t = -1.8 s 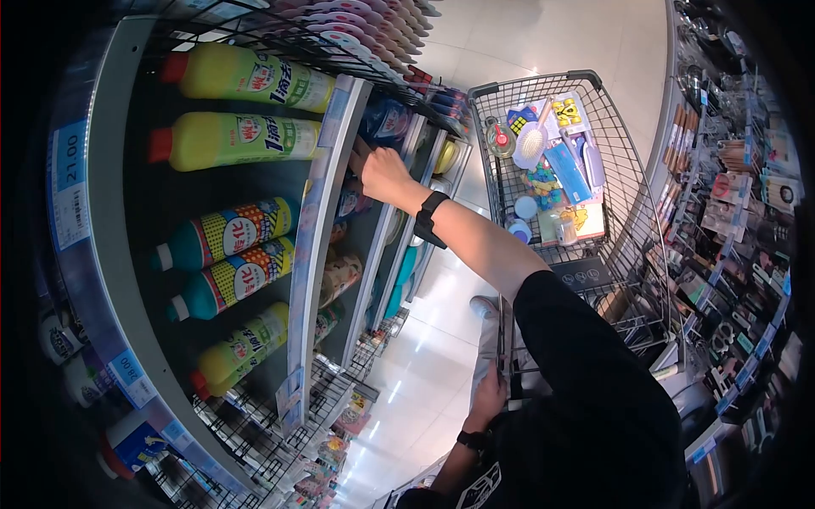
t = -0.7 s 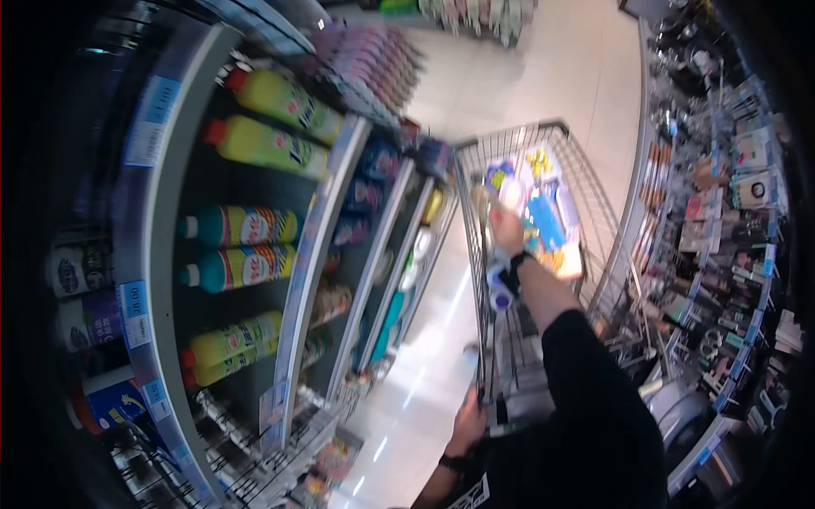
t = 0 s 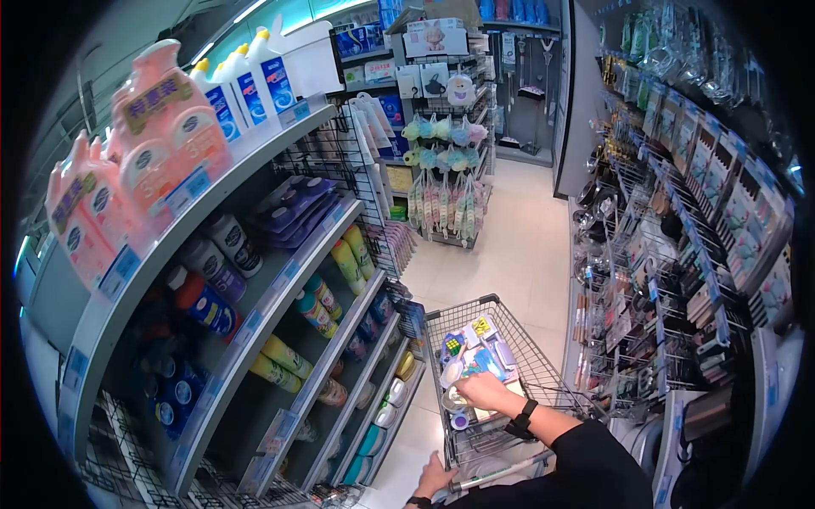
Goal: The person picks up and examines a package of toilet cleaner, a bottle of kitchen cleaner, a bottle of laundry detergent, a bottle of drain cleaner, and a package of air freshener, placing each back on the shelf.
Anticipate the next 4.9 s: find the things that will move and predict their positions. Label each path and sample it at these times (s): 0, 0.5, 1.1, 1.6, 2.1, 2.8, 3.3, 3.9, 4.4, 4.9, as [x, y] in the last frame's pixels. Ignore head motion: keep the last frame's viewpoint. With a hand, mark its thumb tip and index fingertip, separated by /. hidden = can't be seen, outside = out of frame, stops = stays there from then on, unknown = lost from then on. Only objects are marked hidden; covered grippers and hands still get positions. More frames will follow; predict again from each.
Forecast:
wire shopping cart: [490, 375] [505, 423] stops
clear OMO bottle with red pump: [458, 392] [428, 491] [421, 488] [454, 492] outside outside outside outside outside outside
left hand: [458, 469]/[435, 452] [454, 497]/[419, 468] outside/[396, 483] outside/[421, 497] outside outside/[450, 504] outside outside outside outside
right hand: [462, 395]/[467, 391] [432, 507]/[427, 498] outside/[431, 487] outside/[477, 483] outside outside outside/[487, 494] outside/[489, 502] outside outside

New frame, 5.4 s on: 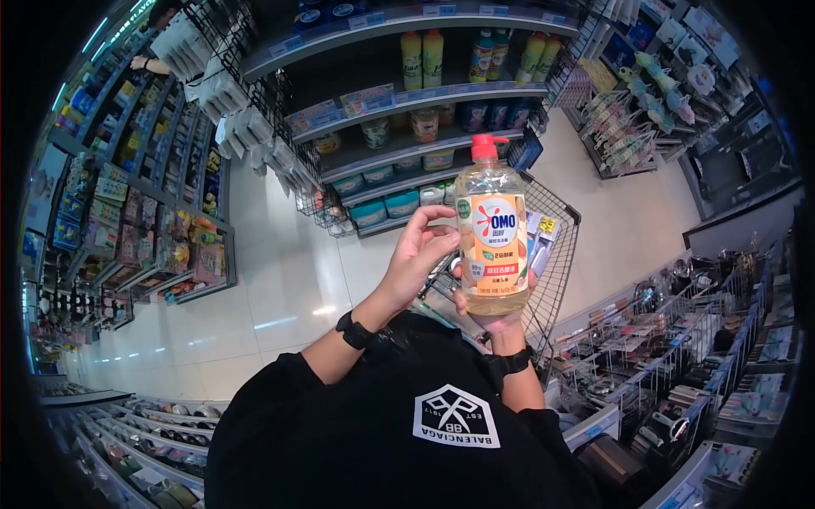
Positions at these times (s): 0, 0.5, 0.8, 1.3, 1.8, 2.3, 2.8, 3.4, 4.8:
wire shopping cart: [545, 261] [545, 261] [545, 261] [545, 261] [489, 220] [479, 220] [502, 220] [518, 240] [480, 252]
clear OMO bottle with red pump: [492, 235] [480, 271] [482, 265] [470, 225] [457, 138] [446, 129] [453, 121] stops
purple-label Magic drain cleaner bottle: [472, 254] [472, 254] [472, 254] [472, 254] [472, 254] [472, 254] [472, 254] [472, 254] [413, 265]
left hand: [452, 238]/[452, 211] [486, 304]/[485, 244] [472, 289]/[474, 239] [455, 231]/[452, 198] [426, 277]/[425, 266] [426, 282]/[426, 273] [429, 272]/[432, 268] [433, 270]/[429, 273] [361, 288]/[342, 229]
right hand: [541, 266]/[471, 244] [476, 315]/[470, 279] [476, 298]/[483, 262] [441, 217]/[473, 197] [440, 134]/[464, 120] [435, 115]/[453, 110] [457, 117]/[466, 111] [473, 259]/[482, 260] [427, 253]/[445, 231]

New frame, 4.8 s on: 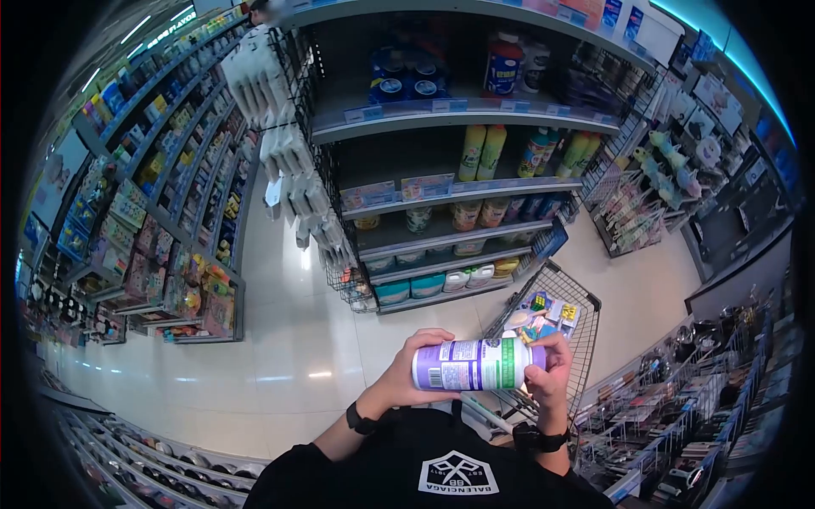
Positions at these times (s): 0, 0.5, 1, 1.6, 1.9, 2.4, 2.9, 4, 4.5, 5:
wire shopping cart: [548, 331] [548, 331] [548, 331] [548, 331] [548, 331] [548, 331] [548, 331] [542, 347] [536, 344] [543, 341]
purple-label Magic drain cleaner bottle: [478, 365] [434, 348] [425, 333] [436, 328] [443, 335] [427, 349] [430, 365] [422, 319] [428, 287] [446, 275]
left hand: [453, 396]/[446, 343] [408, 395]/[379, 347] [384, 374]/[379, 346] [377, 345]/[429, 364] [395, 359]/[445, 398] [435, 403]/[420, 368] [419, 409]/[440, 379] [430, 356]/[431, 326] [407, 297]/[448, 298] [422, 276]/[456, 281]
right hand: [525, 368]/[535, 345] [481, 346]/[471, 304] [460, 321]/[457, 300] [461, 326]/[444, 298] [476, 323]/[425, 317] [421, 356]/[439, 334] [438, 375]/[420, 349] [478, 419]/[496, 397] [474, 390]/[494, 376] [472, 355]/[491, 346]

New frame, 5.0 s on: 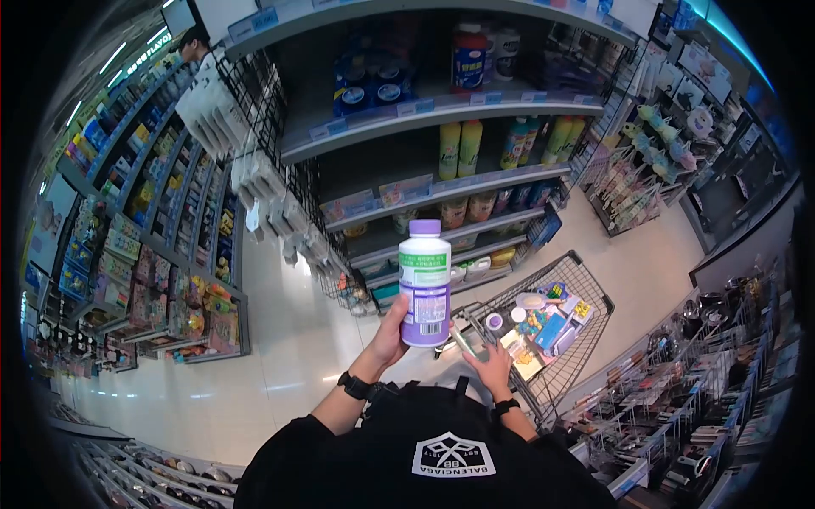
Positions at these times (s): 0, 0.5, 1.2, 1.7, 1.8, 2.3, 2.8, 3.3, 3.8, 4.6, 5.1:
wire shopping cart: [541, 333] [566, 317] [566, 317] [566, 317] [566, 317] [566, 317] [566, 317] [551, 327] [553, 329] [551, 330] [560, 339]
purple-label Magic drain cleaner bottle: [425, 285] [502, 246] [559, 225] [530, 121] [529, 114] [523, 55] [499, 62] stops
white Magic drain cleaner bottle with dark purple cap: [494, 321] [494, 321] [494, 321] [494, 321] [494, 321] [494, 321] [494, 321] [494, 321] [497, 322] [545, 306] [501, 279]
left hand: [397, 293]/[434, 292] [522, 282]/[495, 250] [548, 276]/[545, 217] [503, 158]/[509, 122] [494, 149]/[507, 121] [487, 177]/[493, 169] [496, 204]/[503, 198] [485, 296]/[483, 290] [483, 294]/[481, 293] [498, 283]/[496, 274] [466, 260]/[498, 282]
right hand: [466, 356]/[486, 346] [524, 304]/[518, 287] [580, 231]/[546, 216] [523, 126]/[529, 122] [506, 118]/[522, 106] [504, 63]/[535, 46] [511, 79]/[514, 58] [550, 298]/[558, 301] [504, 315]/[516, 312] [559, 296]/[579, 295] [531, 265]/[535, 256]

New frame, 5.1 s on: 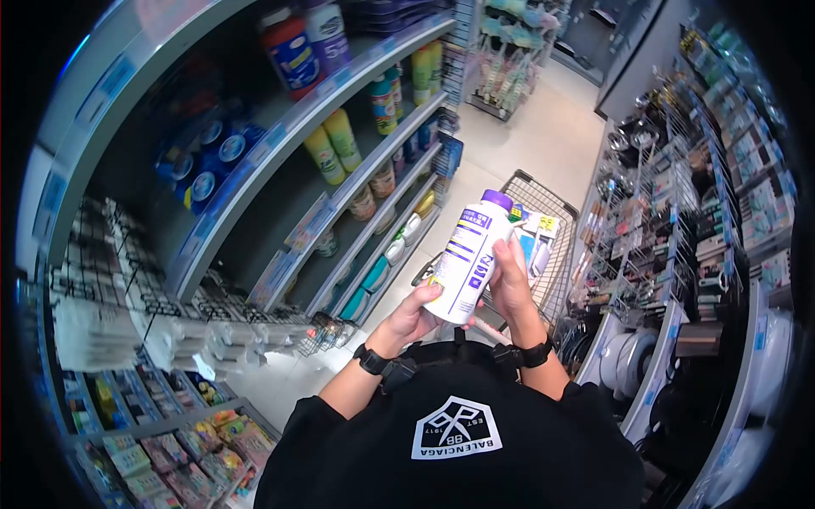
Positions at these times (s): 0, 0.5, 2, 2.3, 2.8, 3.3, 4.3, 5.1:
wire shopping cart: [528, 248] [528, 248] [528, 248] [528, 248] [528, 248] [528, 248] [528, 248] [525, 186]
white Magic drain cleaner bottle with dark purple cap: [467, 258] [438, 275] [457, 282] [458, 260] [487, 209] [501, 156] [478, 109] [364, 12]
left hand: [435, 281]/[473, 271] [449, 329]/[444, 274] [424, 331]/[448, 291] [476, 323]/[446, 274] [477, 261]/[498, 233] [514, 204]/[480, 176] [487, 140]/[461, 111] [447, 164]/[444, 159]
right hand: [500, 241]/[489, 219] [438, 276]/[437, 248] [485, 240]/[427, 249] [445, 264]/[462, 213] [517, 185]/[478, 164] [500, 147]/[512, 124] [482, 113]/[476, 98] [354, 20]/outside

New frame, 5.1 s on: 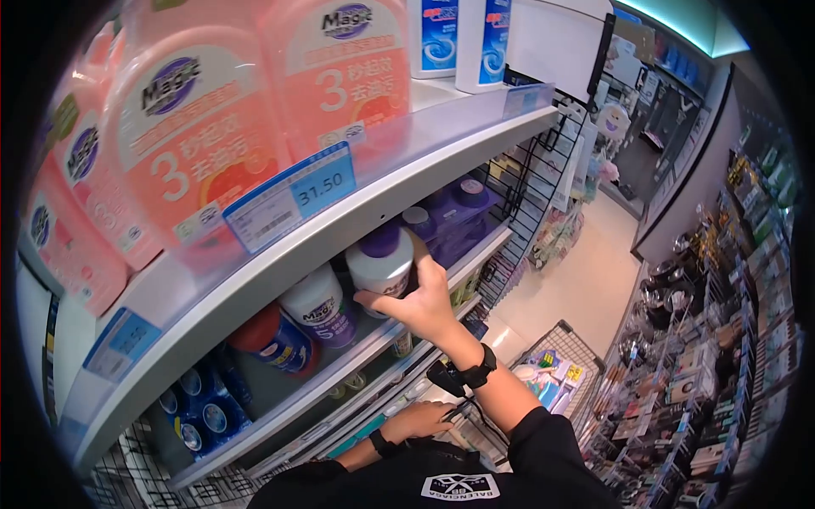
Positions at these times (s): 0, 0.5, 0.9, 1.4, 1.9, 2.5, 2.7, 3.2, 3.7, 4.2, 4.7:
wire shopping cart: [541, 388] [539, 389] [543, 392] [569, 371] [596, 328] [613, 287] [617, 277] [622, 258] [625, 235] [626, 228] [621, 219]
left hand: [453, 426]/[454, 408] [463, 421]/[462, 404] [494, 411]/[493, 390] [528, 376]/[527, 367] [584, 313]/[577, 307] [613, 263]/[606, 261] [619, 253]/[612, 251] [627, 231]/[621, 233] [619, 198]/[613, 197] [637, 201]/[631, 205] [634, 200]/[629, 203]
right hand: [360, 299]/[393, 227] [542, 337]/[545, 333] [573, 451]/[580, 453] [614, 422]/[615, 424] [642, 360]/[640, 365] [660, 305]/[661, 308] [665, 291]/[666, 293] [669, 264]/[669, 267] [657, 230]/[658, 231] [648, 215]/[646, 217] [654, 214]/[650, 215]

